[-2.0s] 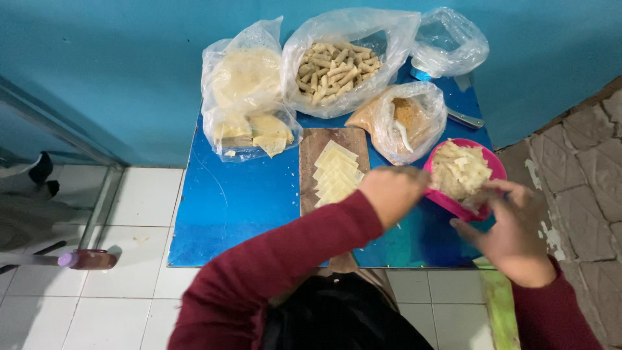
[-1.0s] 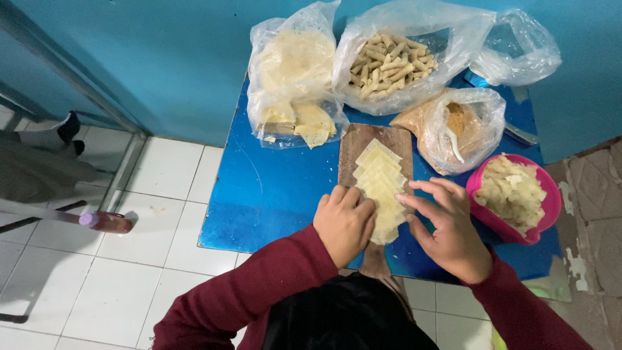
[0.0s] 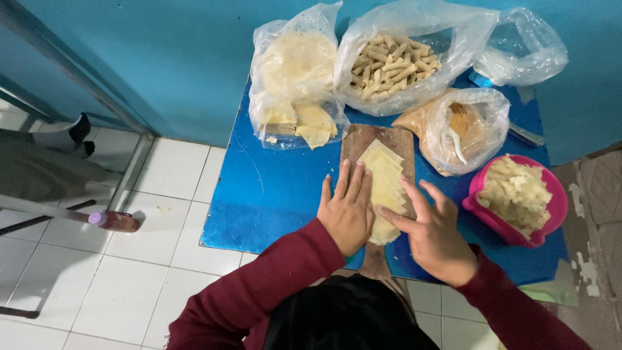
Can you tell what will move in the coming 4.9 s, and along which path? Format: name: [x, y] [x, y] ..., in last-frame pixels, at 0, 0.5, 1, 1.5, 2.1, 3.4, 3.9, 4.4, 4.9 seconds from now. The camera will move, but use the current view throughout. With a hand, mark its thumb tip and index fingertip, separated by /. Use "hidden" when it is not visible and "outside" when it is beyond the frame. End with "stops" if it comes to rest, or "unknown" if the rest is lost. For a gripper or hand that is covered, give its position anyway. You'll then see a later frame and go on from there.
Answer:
pink bowl of pale mash: [517, 199] [517, 199] [517, 199] [512, 191] [505, 190] [517, 194] stops
right hand: [414, 226]/[382, 208] [416, 218]/[393, 203] [416, 186]/[398, 173] [503, 241]/[514, 216] [502, 238]/[516, 217] [451, 232]/[434, 216] [426, 190]/[408, 180] [412, 180]/[375, 167] [405, 174]/[382, 168]

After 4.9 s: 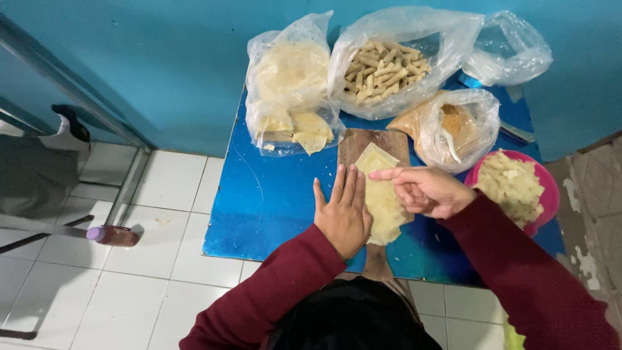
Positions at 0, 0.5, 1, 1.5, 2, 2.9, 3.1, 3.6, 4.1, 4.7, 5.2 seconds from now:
pink bowl of pale mash: [513, 190] [513, 190] [513, 190] [513, 190] [513, 190] [494, 180] [492, 179] [488, 173] [512, 184] stops
right hand: [401, 176]/[379, 172] [414, 190]/[392, 163] [405, 180]/[386, 152] [468, 191]/[462, 177] [486, 219]/[491, 210] [475, 215]/[490, 197] [472, 210]/[486, 192] [468, 203]/[478, 192] [440, 189]/[426, 175] [426, 172]/[404, 158] [412, 151]/[379, 139]

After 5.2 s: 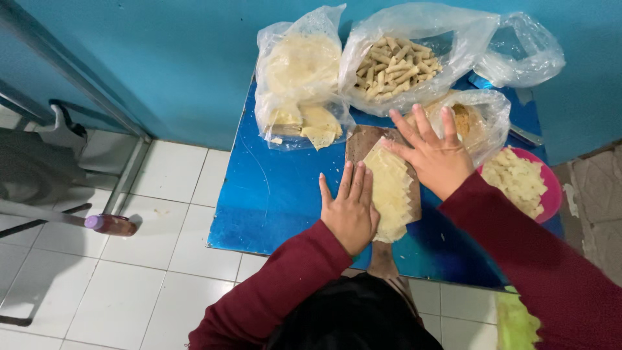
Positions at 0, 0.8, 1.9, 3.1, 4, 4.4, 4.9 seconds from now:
right hand: [417, 150]/[385, 137] [420, 159]/[393, 143] [399, 249]/[390, 219] [421, 226]/[395, 218] [418, 208]/[411, 212] [414, 201]/[417, 204] [436, 220]/[396, 201]

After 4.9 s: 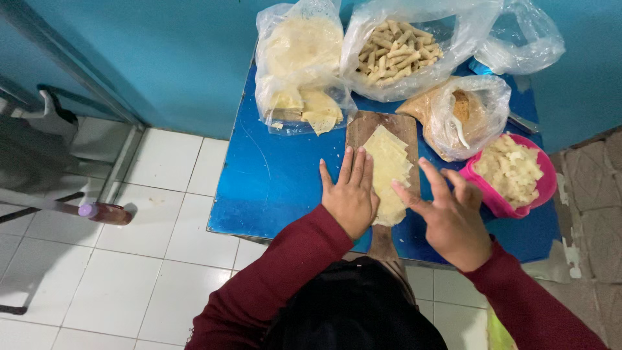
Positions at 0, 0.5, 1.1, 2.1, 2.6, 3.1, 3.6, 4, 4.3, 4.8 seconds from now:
pink bowl of pale mash: [509, 175] [509, 175] [509, 175] [509, 175] [509, 175] [498, 172] [527, 156] stops
small white plastic spoon: [460, 131] [460, 131] [460, 131] [460, 131] [460, 131] [460, 131] [460, 131] [455, 131] [459, 111] [463, 106]
left hand: [372, 192]/[366, 155] [367, 190]/[363, 155] [369, 189]/[364, 154] [374, 191]/[369, 155] [370, 191]/[365, 156] [370, 186]/[364, 155] [390, 253]/[386, 196] [380, 269]/[385, 208] [382, 269]/[385, 206] [379, 260]/[381, 207]
right hand: [434, 207]/[395, 188] [426, 215]/[390, 206] [436, 195]/[425, 184] [440, 161]/[414, 137] [455, 149]/[443, 139] [473, 166]/[505, 137] [497, 195]/[570, 143] [451, 155]/[462, 142] [455, 126]/[456, 123] [474, 102]/[466, 101]

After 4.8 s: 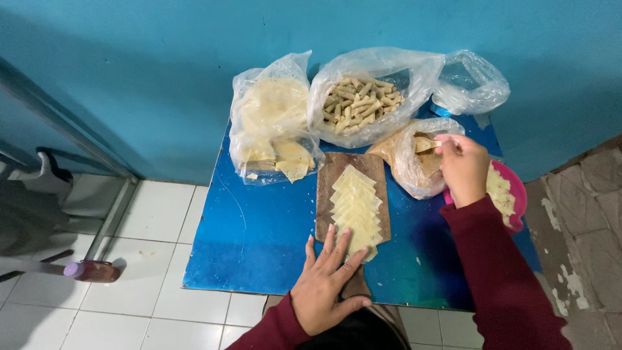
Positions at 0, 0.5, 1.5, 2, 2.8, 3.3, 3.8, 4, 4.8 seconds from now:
small white plastic spoon: [432, 144] [460, 148] [384, 243] [404, 231] [426, 162] stops
left hand: [369, 304]/[365, 248] [348, 269]/[344, 237] [341, 254]/[330, 248] [338, 248]/[331, 251] [353, 254]/[351, 237] [360, 251]/[362, 226] [361, 259]/[363, 239] [353, 256]/[356, 238] [346, 255]/[347, 248]
right hand: [445, 139]/[438, 138] [490, 148]/[482, 143] [415, 252]/[408, 246] [439, 262]/[422, 249] [385, 254]/[393, 251] [381, 252]/[388, 252] [381, 262]/[366, 247] [374, 269]/[364, 249] [376, 246]/[372, 241]

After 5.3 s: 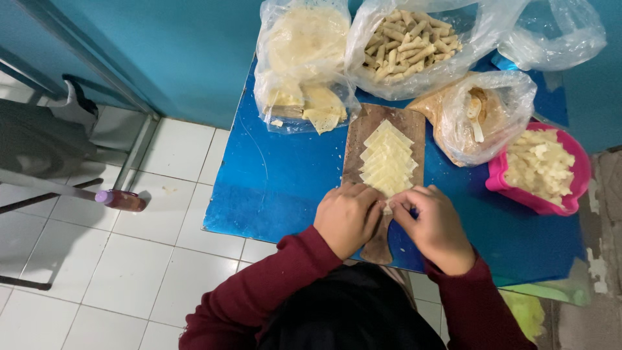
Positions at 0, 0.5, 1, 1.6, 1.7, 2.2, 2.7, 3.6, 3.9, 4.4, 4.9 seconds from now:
thin yellow pastry wrapper: [387, 205] [383, 201] [389, 199] [391, 205] [390, 205] [388, 203] [386, 201] [385, 197] [384, 195] [381, 190] [393, 177]
left hand: [382, 206]/[379, 202] [369, 207]/[378, 199] [387, 211]/[382, 201] [389, 210]/[384, 203] [387, 208]/[383, 202] [379, 205]/[382, 203] [380, 204]/[379, 199] [376, 201]/[378, 194] [377, 196]/[376, 192] [375, 199]/[373, 178] [376, 204]/[371, 185]
right hand: [394, 207]/[395, 204] [396, 204]/[389, 200] [395, 207]/[396, 206] [398, 214]/[397, 207] [397, 211]/[396, 206] [403, 217]/[391, 203] [393, 207]/[393, 203] [391, 199]/[392, 195] [389, 201]/[390, 197] [395, 203]/[387, 188] [407, 185]/[411, 172]

